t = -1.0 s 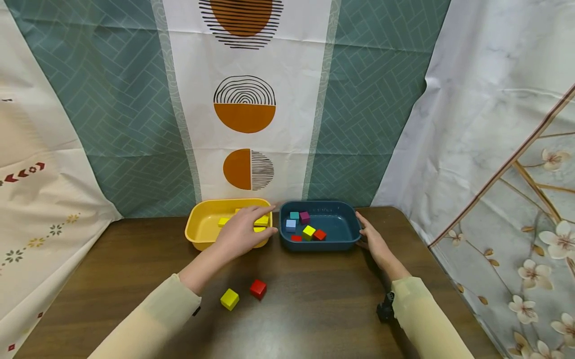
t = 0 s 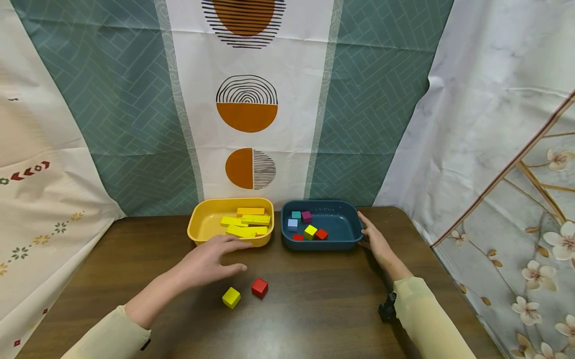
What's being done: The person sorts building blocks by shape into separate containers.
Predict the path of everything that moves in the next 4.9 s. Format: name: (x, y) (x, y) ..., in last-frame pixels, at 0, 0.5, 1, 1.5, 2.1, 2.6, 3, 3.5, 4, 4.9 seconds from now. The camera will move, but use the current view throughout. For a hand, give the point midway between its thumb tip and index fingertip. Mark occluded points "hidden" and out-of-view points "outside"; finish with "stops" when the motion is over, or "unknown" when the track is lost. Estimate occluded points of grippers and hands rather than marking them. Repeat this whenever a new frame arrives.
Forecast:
yellow cube: (232, 297) (232, 297) (232, 297) (232, 298) (232, 298) (236, 282) (243, 260) (257, 241) (273, 226) (291, 215)
left hand: (246, 259) (237, 282) (230, 296) (228, 297) (227, 299) (231, 284) (236, 262) (250, 245) (267, 228) (286, 216)

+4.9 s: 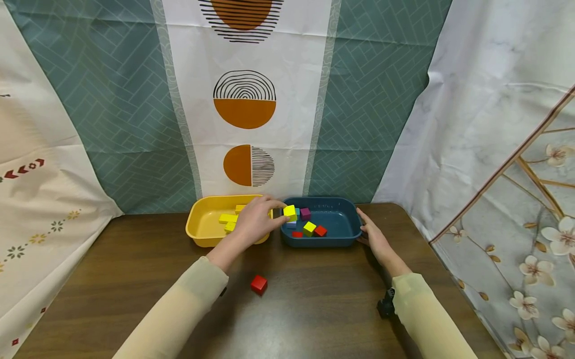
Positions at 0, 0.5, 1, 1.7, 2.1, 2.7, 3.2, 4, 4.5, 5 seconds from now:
yellow cube: (290, 212) (293, 213) (296, 215) (292, 231) stops
left hand: (285, 214) (288, 215) (291, 214) (287, 213) (284, 214) (276, 224) (268, 237) (262, 263) (257, 278) (254, 284)

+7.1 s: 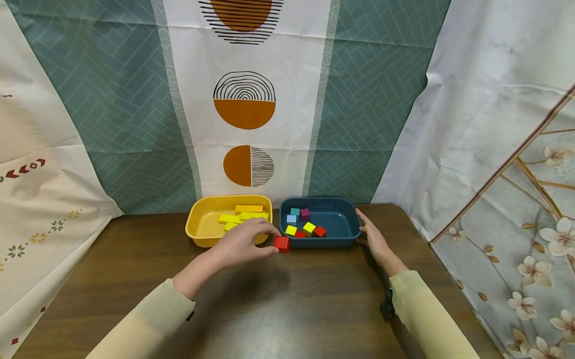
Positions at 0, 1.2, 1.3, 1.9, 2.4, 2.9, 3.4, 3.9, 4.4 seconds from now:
red cube: (282, 243) (298, 218) (300, 217) (312, 215) (317, 215) (323, 215) (325, 217) (323, 220) (328, 222)
left hand: (275, 246) (292, 220) (293, 219) (307, 217) (313, 217) (318, 218) (320, 219) stops

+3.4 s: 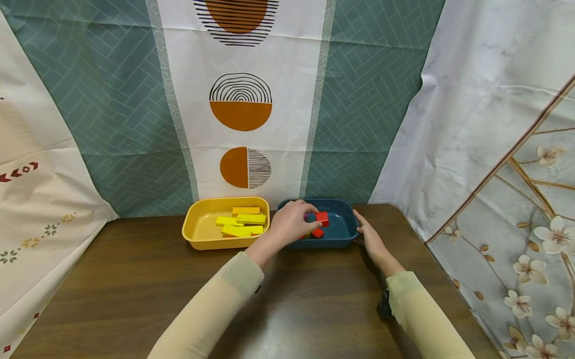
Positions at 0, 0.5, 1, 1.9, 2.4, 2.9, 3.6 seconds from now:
red cube: (323, 218) (321, 222) (325, 223) (333, 223) (331, 229) (336, 230) (336, 230)
left hand: (317, 220) (316, 223) (319, 224) (329, 225) (326, 221) (329, 220) (327, 227)

